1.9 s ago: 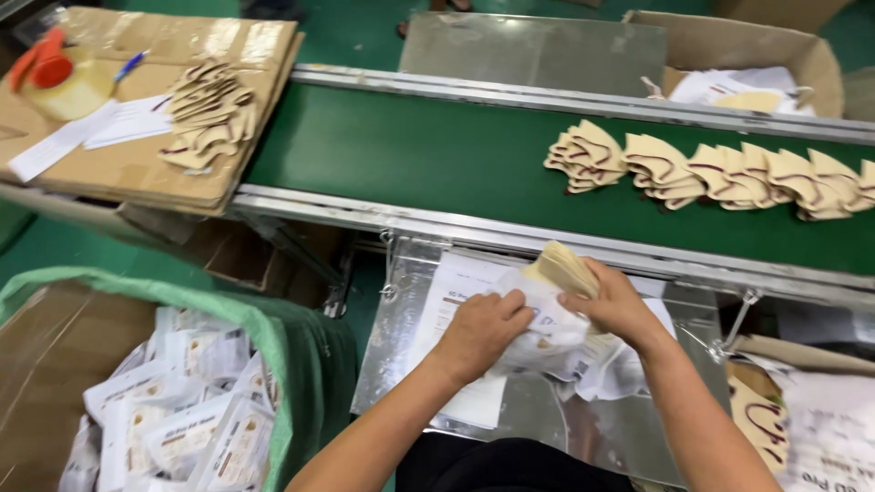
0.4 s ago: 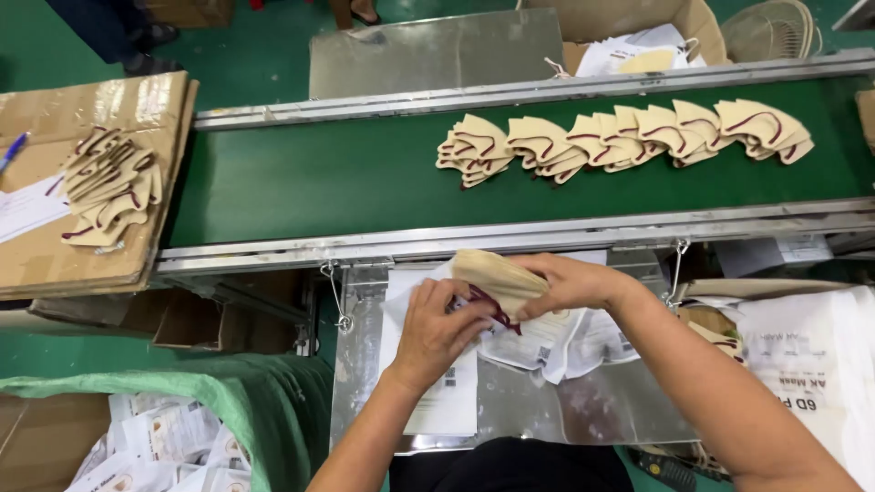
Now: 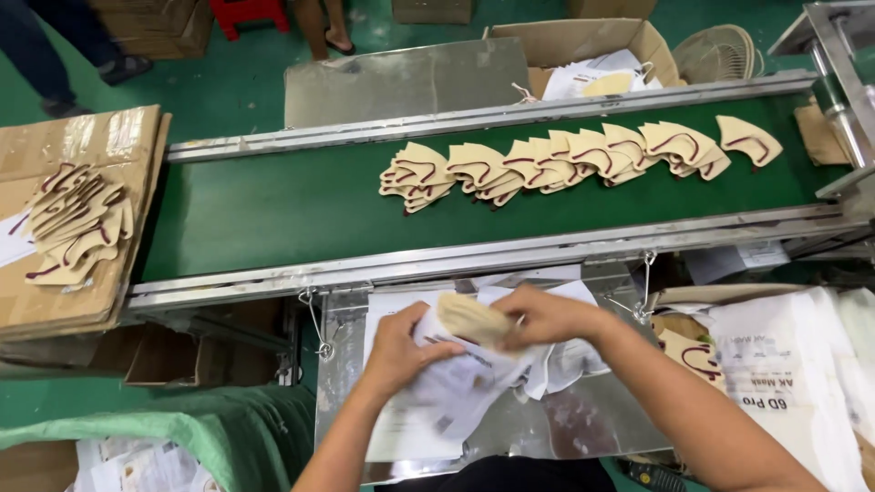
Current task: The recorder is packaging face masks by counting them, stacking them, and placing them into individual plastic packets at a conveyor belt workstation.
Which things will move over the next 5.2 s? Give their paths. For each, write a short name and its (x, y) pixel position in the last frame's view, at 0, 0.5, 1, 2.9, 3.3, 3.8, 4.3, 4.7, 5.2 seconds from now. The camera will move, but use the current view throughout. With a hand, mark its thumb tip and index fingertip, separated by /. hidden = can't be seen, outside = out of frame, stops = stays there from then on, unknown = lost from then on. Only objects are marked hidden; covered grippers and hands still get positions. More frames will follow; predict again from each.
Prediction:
stack of beige masks: (473, 318) (496, 343) hidden hidden hidden hidden hidden hidden hidden
white plastic mask packet: (458, 376) (491, 368) (488, 360) (503, 297) (514, 308) (508, 317) stops
stack of beige masks: (495, 169) (495, 169) (495, 169) (495, 169) (495, 169) (394, 98) (367, 104) (352, 102) (295, 123)
left hand: (467, 354)/(443, 317) (496, 361)/(478, 341) (472, 332)/(469, 333) (543, 359)/(525, 295) (498, 310)/(483, 279) (479, 307)/(469, 283) (465, 315)/(458, 293) (438, 295)/(434, 278) (297, 160)/(267, 167)
right hand: (506, 354)/(484, 335) (508, 366)/(490, 354) (498, 328)/(488, 315) (542, 316)/(530, 324) (542, 165)/(543, 152) (500, 178)/(505, 149) (484, 165)/(480, 151) (464, 160)/(462, 152) (376, 172)/(387, 147)

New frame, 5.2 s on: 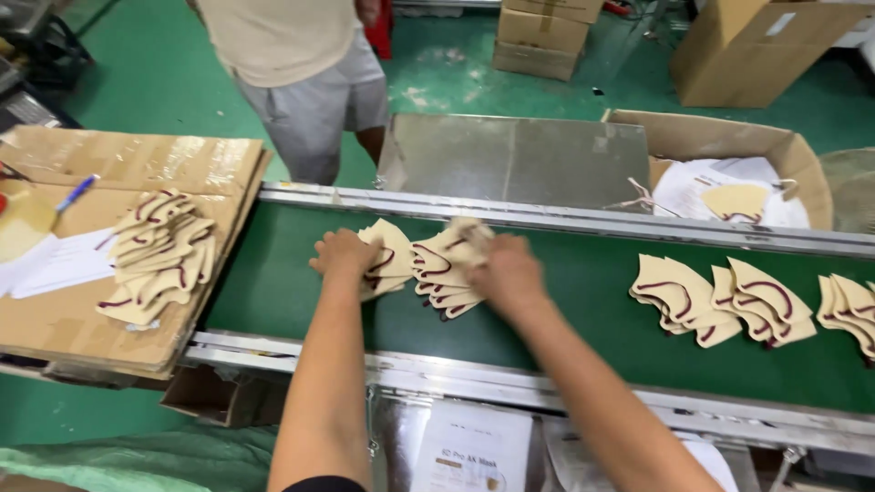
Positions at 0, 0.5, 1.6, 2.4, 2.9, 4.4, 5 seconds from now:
stack of beige masks: (424, 264) (415, 273) (511, 336) (514, 315) (461, 387) outside outside
white plastic mask packet: (472, 454) (472, 454) (472, 454) (472, 454) (472, 454) outside outside
left hand: (383, 238)/(348, 235) (397, 259)/(391, 274) (498, 361)/(494, 286) (390, 330)/(369, 303) (443, 374)/(415, 287) outside outside
right hand: (471, 275)/(488, 246) (440, 299)/(449, 266) (485, 353)/(508, 273) (504, 283)/(496, 275) (451, 338)/(463, 312) outside/(543, 467) outside

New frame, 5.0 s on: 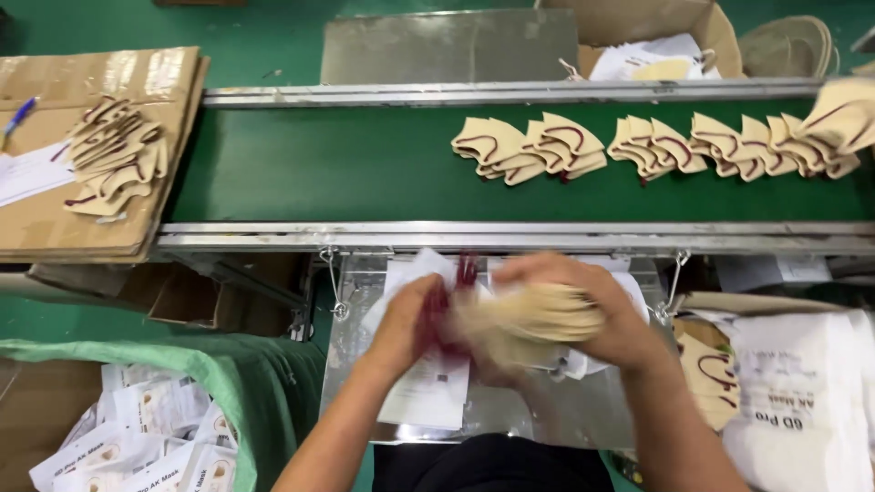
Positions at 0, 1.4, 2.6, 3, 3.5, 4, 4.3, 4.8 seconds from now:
stack of beige masks: (520, 318) (495, 310) hidden hidden hidden hidden hidden hidden
white plastic mask packet: (417, 303) (480, 353) (477, 348) (525, 291) (588, 278) (568, 262) stops
stack of beige masks: (608, 148) (608, 148) (608, 148) (608, 148) (608, 148) (478, 143) (443, 145) (428, 146)
left hand: (461, 317)/(459, 306) (495, 335)/(475, 307) (474, 311)/(473, 316) (489, 252)/(480, 250) (557, 286)/(546, 254) (493, 271)/(490, 257) (435, 205)/(432, 194) (387, 146)/(360, 138)
right hand: (538, 308)/(525, 282) (516, 338)/(500, 332) (492, 345)/(488, 333) (631, 300)/(631, 304) (639, 168)/(644, 153) (580, 158)/(592, 139) (526, 153)/(538, 135) (427, 167)/(444, 129)

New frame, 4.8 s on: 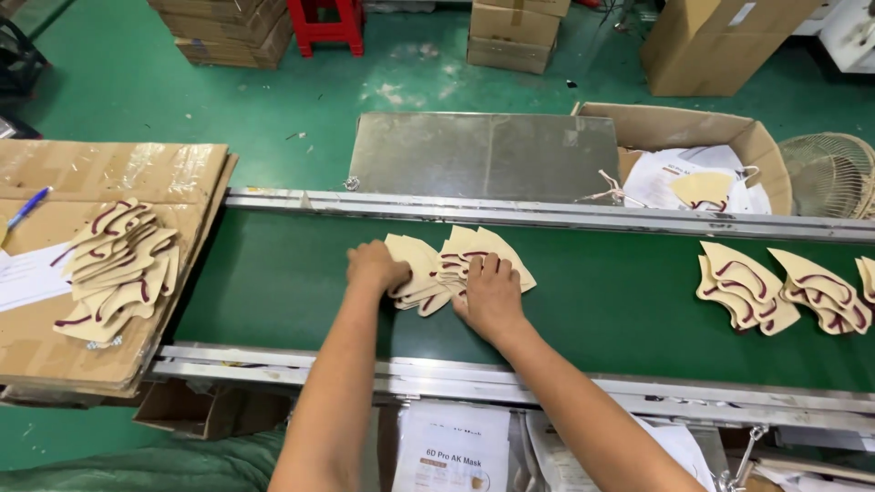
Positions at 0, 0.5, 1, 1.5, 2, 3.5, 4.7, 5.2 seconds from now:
stack of beige masks: (454, 269) (489, 298) (584, 350) (528, 339) (496, 373) (528, 376) outside outside
white plastic mask packet: (453, 454) (453, 454) (453, 454) (453, 454) (453, 454) (453, 454) outside outside
left hand: (406, 264)/(376, 250) (474, 279)/(472, 268) (534, 347)/(536, 285) (498, 341)/(495, 272) (493, 348)/(476, 283) (496, 349)/(469, 303) outside outside
right hand: (453, 301)/(475, 259) (490, 339)/(500, 279) (532, 351)/(544, 271) (488, 317)/(517, 281) (486, 321)/(489, 292) (528, 348)/(525, 315) outside/(488, 484) outside/(504, 451)

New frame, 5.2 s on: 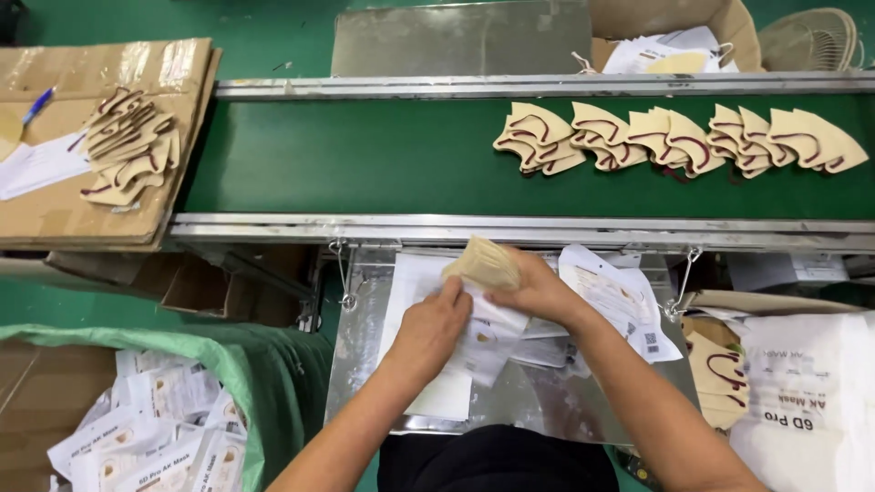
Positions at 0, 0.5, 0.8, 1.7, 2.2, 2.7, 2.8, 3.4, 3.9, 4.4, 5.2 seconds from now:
stack of beige masks: (484, 265) (503, 237) (514, 273) (506, 301) hidden hidden hidden hidden hidden hidden hidden
white plastic mask packet: (485, 335) (458, 313) (451, 325) (476, 353) (488, 352) (483, 358) (482, 360) (554, 297) (572, 300) (123, 447) hidden
pile of filled white mask packets: (615, 321) (615, 321) (615, 321) (615, 321) (615, 321) (615, 321) (615, 321) (616, 316) (613, 314) (152, 428) hidden
left hand: (458, 317)/(459, 308) (465, 298)/(463, 286) (477, 323)/(480, 312) (497, 327)/(475, 294) (495, 315)/(487, 311) (483, 310)/(480, 307) (480, 309)/(478, 308) (533, 283)/(513, 291) (541, 295)/(533, 297) outside (418, 269)/(391, 254)
right hand: (489, 291)/(482, 253) (522, 254)/(514, 219) (524, 278)/(497, 245) (527, 330)/(515, 312) (518, 338)/(513, 329) (488, 328)/(488, 315) (504, 345)/(497, 333) (649, 313)/(658, 302) (661, 328)/(669, 289) (231, 389)/(202, 305) (523, 288)/(540, 260)

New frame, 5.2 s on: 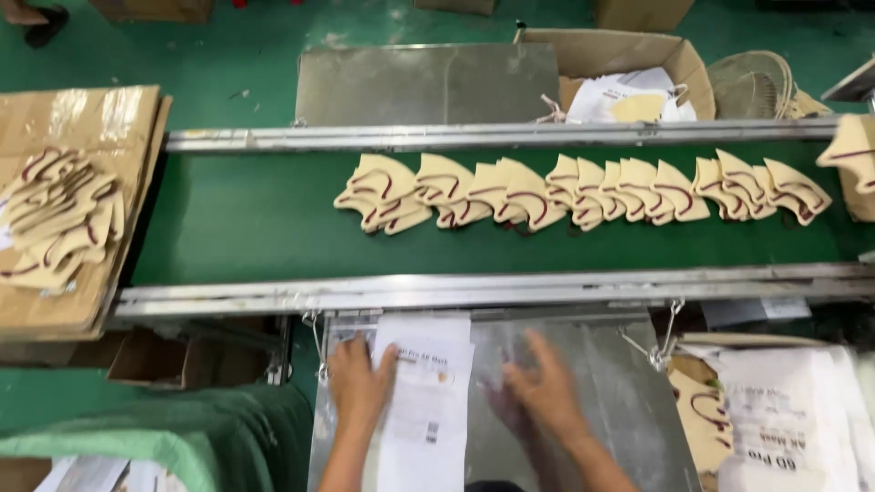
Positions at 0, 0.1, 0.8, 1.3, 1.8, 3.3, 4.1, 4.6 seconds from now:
stack of beige masks: (448, 193) (448, 193) (445, 184) (427, 199) (408, 215) (479, 215) (478, 217) (494, 251)
left hand: (395, 347)/(364, 330) (378, 305)/(364, 300) (398, 193)/(370, 185) (405, 190)/(402, 199) (394, 217)/(384, 207) (480, 241)/(470, 177) (467, 240)/(469, 181) (406, 259)/(382, 232)
right hand: (511, 364)/(527, 330) (534, 303)/(545, 278) (505, 185)/(505, 169) (431, 223)/(428, 190) (507, 202)/(516, 188) (474, 240)/(496, 156) (464, 234)/(471, 174) (489, 234)/(488, 227)

